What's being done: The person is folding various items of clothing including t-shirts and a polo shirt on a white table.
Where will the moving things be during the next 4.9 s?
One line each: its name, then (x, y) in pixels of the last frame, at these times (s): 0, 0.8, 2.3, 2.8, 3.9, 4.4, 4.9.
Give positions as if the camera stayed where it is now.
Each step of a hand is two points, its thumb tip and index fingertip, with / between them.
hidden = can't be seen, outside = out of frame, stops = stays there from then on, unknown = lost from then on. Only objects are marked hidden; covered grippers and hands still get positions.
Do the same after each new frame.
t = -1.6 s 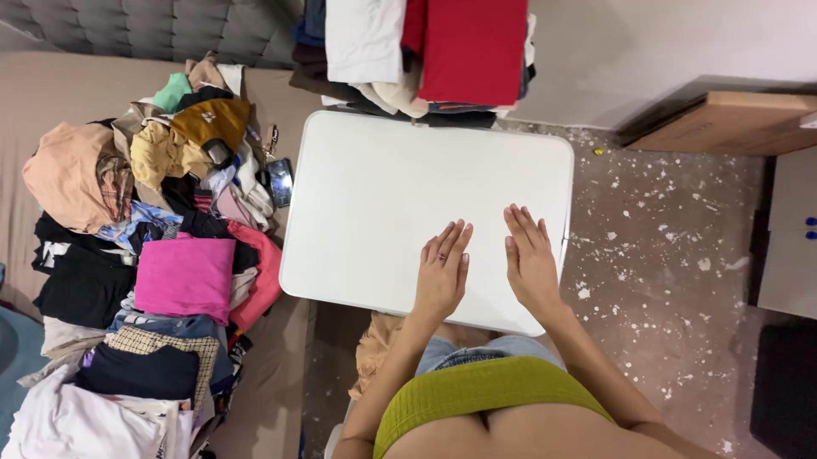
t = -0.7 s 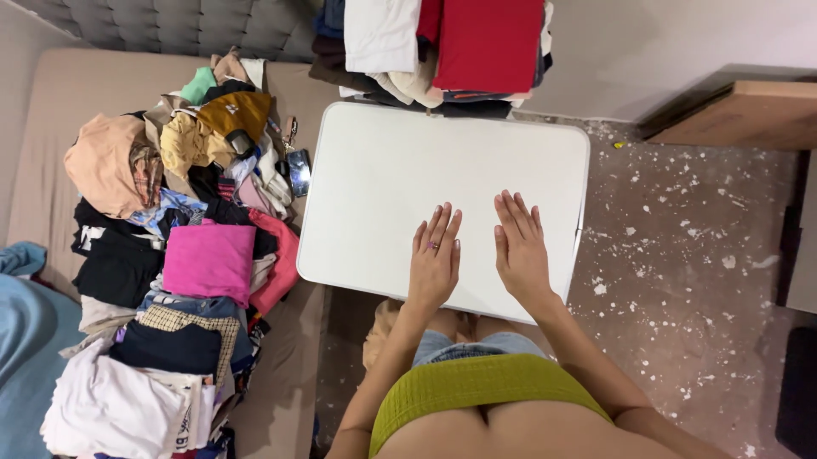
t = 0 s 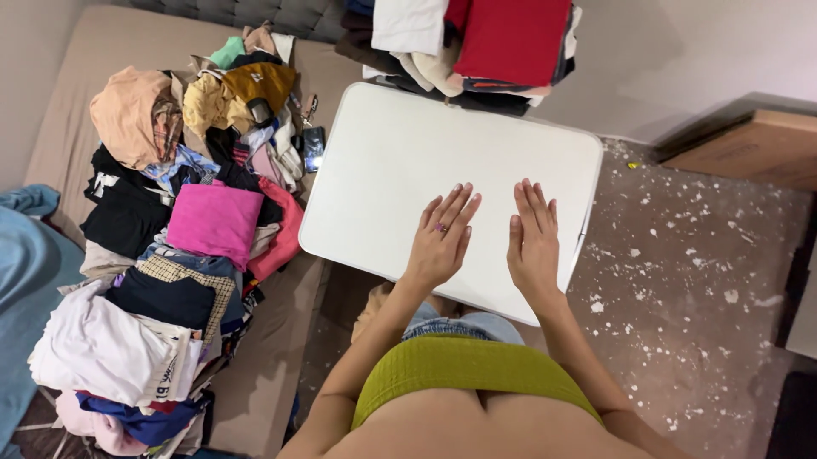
white t-shirt: (102, 347) (102, 347) (102, 347) (102, 347) (138, 320) (203, 323) (345, 245)
left hand: (467, 225)/(476, 195) (313, 184)/(311, 158) (303, 274)/(294, 257) (268, 285)/(251, 274) (215, 331)/(205, 334) (219, 320)/(214, 297) (328, 222)/(347, 206)
right hand: (515, 216)/(517, 186) (347, 177)/(346, 154) (317, 262)/(308, 246) (274, 263)/(258, 252) (187, 321)/(179, 317) (219, 291)/(220, 297) (435, 237)/(423, 242)

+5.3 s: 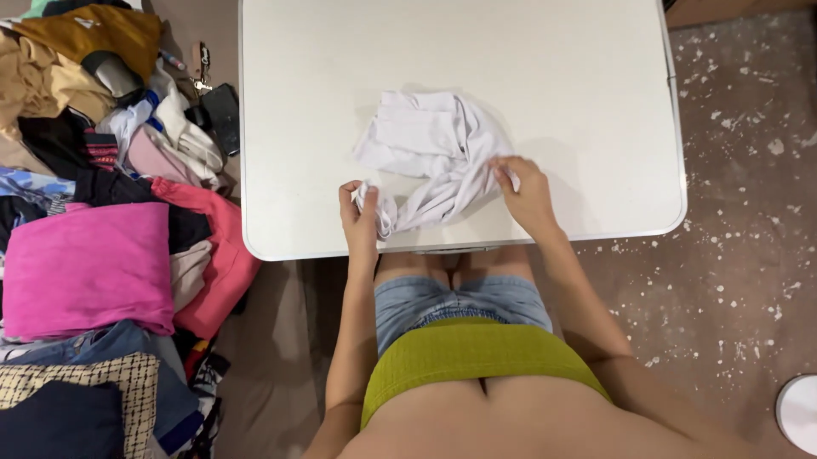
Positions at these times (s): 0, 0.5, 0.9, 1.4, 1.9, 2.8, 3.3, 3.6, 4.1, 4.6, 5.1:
white t-shirt: (434, 156) (435, 155) (439, 165) (426, 165) (472, 143) (490, 135) (509, 138) (513, 149) (499, 157) (513, 170) (511, 167)
left hand: (371, 189)/(364, 184) (417, 211)/(411, 193) (418, 204)/(421, 182) (357, 212)/(352, 175) (328, 172)/(298, 145) (368, 232)/(364, 218) (367, 226)/(367, 207) (384, 217)/(390, 195) (369, 98)/(357, 82) (342, 112)/(332, 117) (276, 143)/(278, 144)
right hand: (497, 170)/(492, 163) (436, 134)/(437, 114) (435, 215)/(435, 195) (513, 179)/(509, 156) (659, 126)/(662, 112) (607, 196)/(615, 186) (589, 205)/(585, 199) (603, 207)/(600, 204) (616, 165)/(648, 171) (667, 175)/(669, 161) (698, 127)/(708, 108)

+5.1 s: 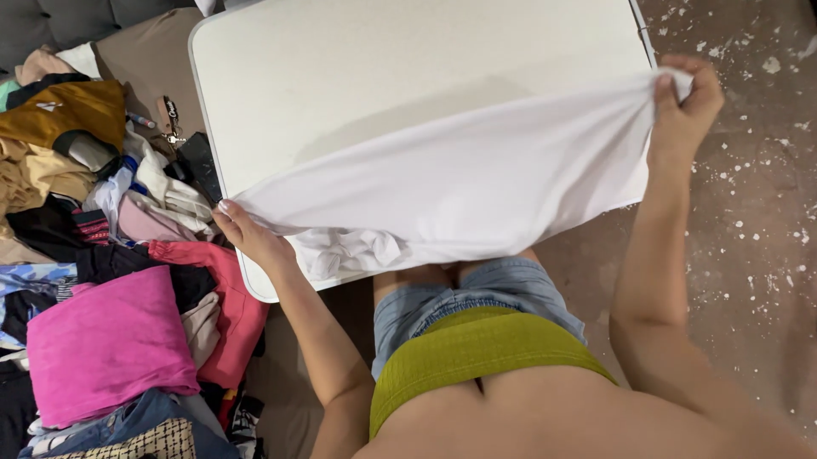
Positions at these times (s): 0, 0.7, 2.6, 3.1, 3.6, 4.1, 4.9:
white t-shirt: (453, 185) (447, 189) (414, 33) (420, 119) (417, 127) (422, 149) (430, 165)
left hand: (225, 204)/(231, 202) (264, 223)/(269, 224) (115, 177)/(66, 178) (259, 242)/(247, 240) (251, 264)/(240, 263) (247, 281)/(237, 274) (296, 188)/(289, 183)
right hand: (650, 84)/(655, 63) (591, 119)/(603, 100) unknown

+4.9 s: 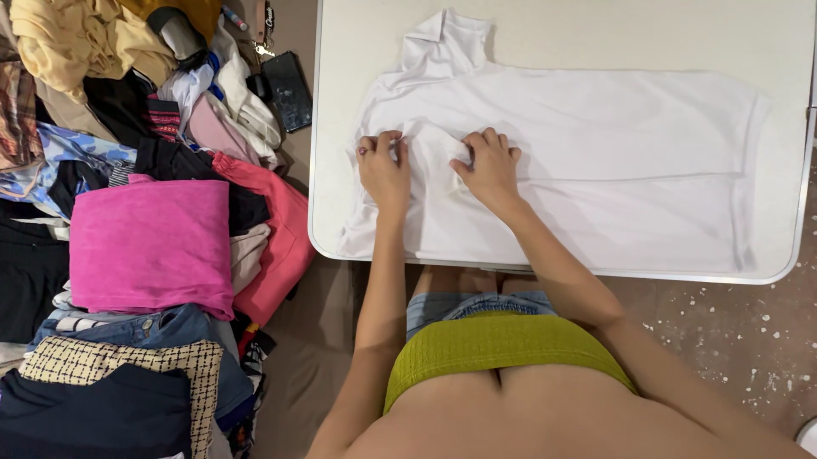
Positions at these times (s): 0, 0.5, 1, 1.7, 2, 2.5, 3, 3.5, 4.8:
white t-shirt: (549, 166) (557, 165) (548, 167) (555, 169) (544, 174) (550, 181) (542, 190) (540, 192) (565, 194)
left hand: (401, 142)/(396, 135) (370, 225)/(382, 213) (455, 217)/(449, 184) (421, 147)/(416, 117) (408, 73)/(392, 46) (390, 108)/(384, 97) (395, 218)/(390, 199) (406, 201)/(389, 200) (461, 185)/(452, 152)
right hand: (454, 165)/(464, 145) (467, 222)/(455, 218) (512, 211)/(529, 174) (702, 154)/(719, 127) (707, 91)/(714, 61) (757, 128)/(750, 117) (703, 230)/(698, 223) (628, 202)/(623, 192) (519, 177)/(524, 147)

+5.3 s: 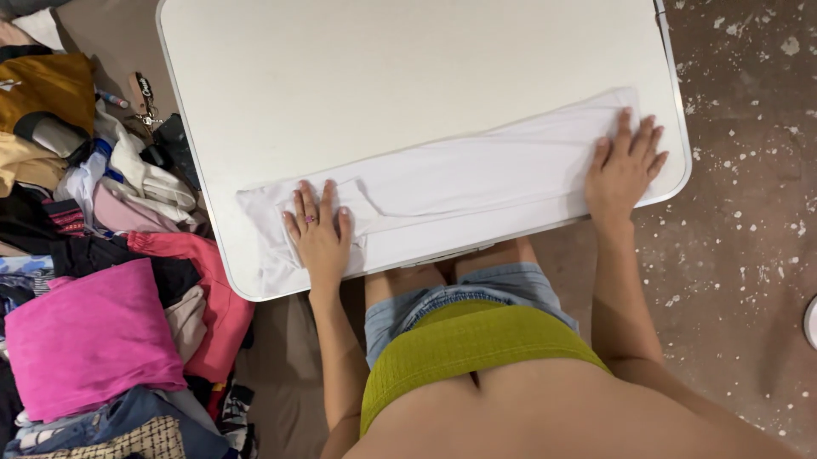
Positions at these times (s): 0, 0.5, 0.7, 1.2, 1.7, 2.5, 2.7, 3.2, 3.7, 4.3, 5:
white t-shirt: (453, 194) (442, 203) (439, 205) (355, 227) (326, 238) (322, 239) (328, 240) (326, 242) (309, 253) (296, 254) (338, 142)
left hand: (344, 211)/(327, 183) (457, 190)/(428, 152) (459, 190)/(435, 157) (373, 207)/(389, 180) (257, 246)/(278, 236) (248, 251)/(222, 235) (251, 253)/(226, 240) (246, 254)/(226, 241) (224, 264)/(203, 255) (291, 244)/(270, 233) (331, 161)/(350, 142)
right hand: (597, 140)/(620, 112) (599, 143)/(626, 143) (598, 146)/(611, 158) (426, 213)/(425, 179) (261, 261)/(268, 251) (391, 209)/(389, 171) (392, 211)/(389, 173) (392, 216)/(397, 160) (394, 213)/(403, 166) (377, 223)/(381, 185) (360, 277)/(317, 254)

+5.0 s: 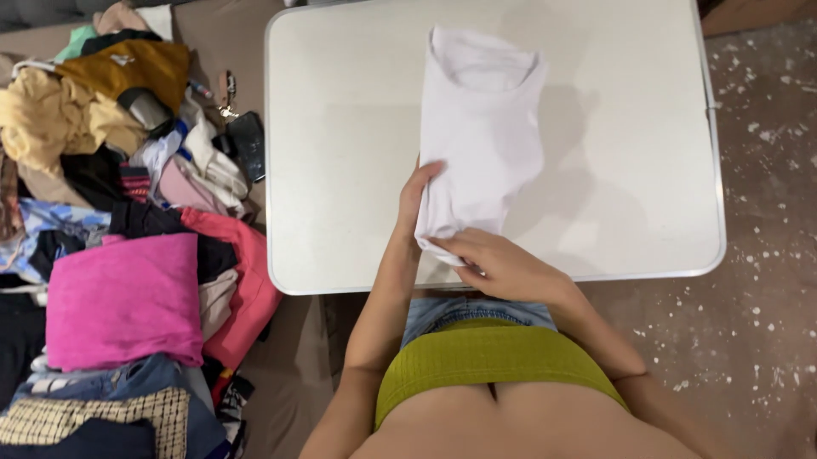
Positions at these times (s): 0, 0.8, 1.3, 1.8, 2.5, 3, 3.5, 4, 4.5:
white t-shirt: (475, 140) (480, 192) (481, 190) (520, 79) outside outside outside hidden hidden
left hand: (439, 164)/(452, 153) (453, 163)/(421, 132) (457, 151)/(446, 111) (481, 82)/(464, 19) outside outside (392, 52)/outside (319, 268)/(270, 244) (204, 454)/outside
right hand: (455, 267)/(422, 236) (485, 150)/(508, 139) (492, 146)/(519, 107) (535, 62)/(566, 6) outside outside (428, 4)/outside (333, 224)/(314, 168) (202, 358)/(132, 339)

